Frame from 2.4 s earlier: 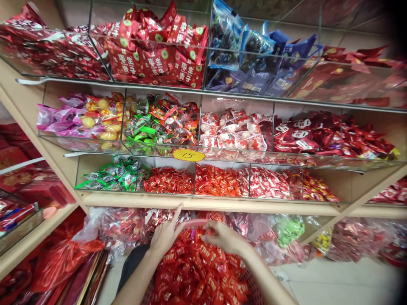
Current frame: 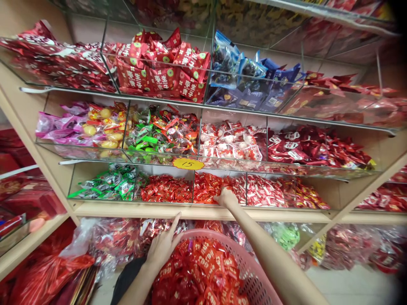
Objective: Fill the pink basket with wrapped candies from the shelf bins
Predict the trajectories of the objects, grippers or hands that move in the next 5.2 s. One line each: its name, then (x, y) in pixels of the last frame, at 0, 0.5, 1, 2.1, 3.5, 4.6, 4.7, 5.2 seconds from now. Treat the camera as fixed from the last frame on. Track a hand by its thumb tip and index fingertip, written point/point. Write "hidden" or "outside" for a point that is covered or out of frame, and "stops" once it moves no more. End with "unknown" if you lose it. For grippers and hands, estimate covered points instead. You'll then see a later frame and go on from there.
pink plastic basket: (211, 281) (210, 281) (211, 281) outside (207, 303) outside stops
handful of orange-red wrapped candies: hidden (228, 179) (227, 190) hidden hidden hidden hidden hidden
right hand: (213, 196)/(221, 192) (222, 177)/(224, 178) (227, 176)/(224, 179) unknown

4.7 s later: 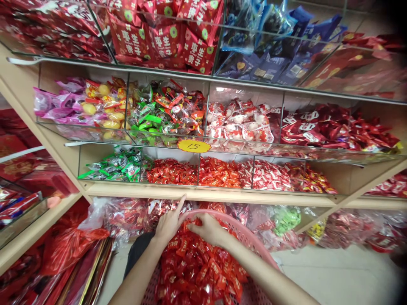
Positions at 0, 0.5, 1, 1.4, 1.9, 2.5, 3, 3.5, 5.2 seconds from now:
right hand: (190, 225)/(191, 224) (206, 222)/(203, 223) (193, 227)/(196, 228) (190, 235)/(191, 229) (197, 213)/(197, 214) (197, 224)/(195, 214) (192, 219)/(189, 212) (206, 217)/(201, 212) outside

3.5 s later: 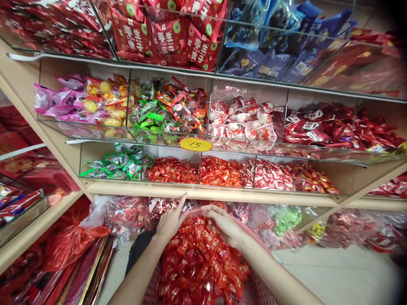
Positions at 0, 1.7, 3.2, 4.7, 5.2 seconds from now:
pink plastic basket: (210, 272) (219, 270) (215, 243) stops
right hand: (207, 215)/(202, 211) outside (218, 180)/(229, 164) (232, 164)/(232, 165) (233, 161)/(233, 162)

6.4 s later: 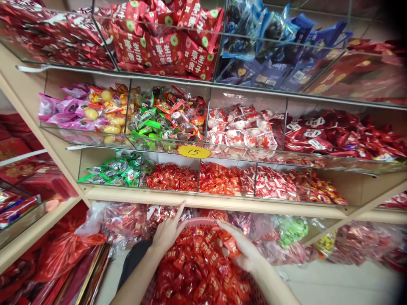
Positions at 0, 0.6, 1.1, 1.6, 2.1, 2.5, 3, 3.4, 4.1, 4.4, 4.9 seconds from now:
pink plastic basket: (207, 275) (205, 279) (210, 278) (204, 277) (204, 283) (206, 282) (205, 284) (207, 283) (211, 289) (211, 294) (212, 297)
handful of red wrapped candies: hidden hidden hidden hidden hidden hidden hidden hidden (211, 264) (196, 288) (182, 302)
right hand: (220, 222)/(217, 223) (215, 222)/(219, 228) (202, 223)/(207, 226) (208, 219)/(210, 224) (210, 227)/(206, 223) (185, 228)/(183, 220) (193, 226)/(191, 219) (193, 222)/(192, 215) (208, 237)/(198, 250) (194, 284)/(186, 270) (181, 301)/(171, 287)

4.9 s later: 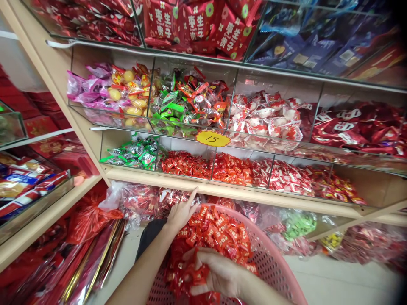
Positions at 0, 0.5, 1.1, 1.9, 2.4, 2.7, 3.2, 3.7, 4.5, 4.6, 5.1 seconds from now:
pink plastic basket: (221, 271) (221, 272) (221, 272) (221, 273) (221, 273) (222, 274) (221, 273) (221, 269) (217, 254) stops
handful of red wrapped candies: (197, 271) (182, 273) (180, 270) (179, 272) (179, 277) (189, 276) hidden hidden hidden hidden hidden
right hand: (196, 270)/(186, 258) (173, 271)/(179, 257) (177, 266)/(180, 254) (179, 256)/(182, 254) (183, 259)/(187, 253) (191, 253)/(191, 254) (175, 277)/(173, 277) (179, 260)/(176, 258) (211, 179)/(216, 164) (210, 179)/(215, 165) (212, 170)/(215, 170)

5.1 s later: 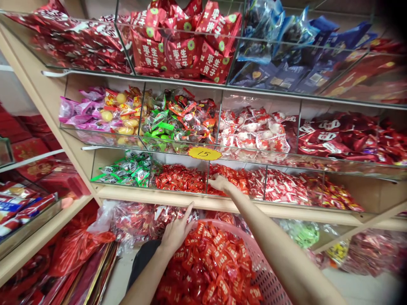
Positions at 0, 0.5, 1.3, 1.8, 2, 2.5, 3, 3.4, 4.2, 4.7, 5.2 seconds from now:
pink plastic basket: (218, 277) (219, 277) (217, 272) (221, 276) (221, 274) (221, 286) (221, 298) (221, 298) (222, 300) stops
handful of orange-red wrapped candies: hidden hidden hidden (219, 178) (230, 170) (224, 196) (197, 255) hidden hidden hidden hidden
right hand: (207, 183)/(211, 183) (210, 188)/(211, 185) (210, 193)/(211, 181) (216, 184)/(217, 178) (224, 168)/(227, 167) (224, 185)/(223, 186) (186, 262)/(185, 255) (188, 256)/(189, 247) (193, 252)/(195, 247) (193, 257)/(190, 247) (189, 269)/(189, 262)

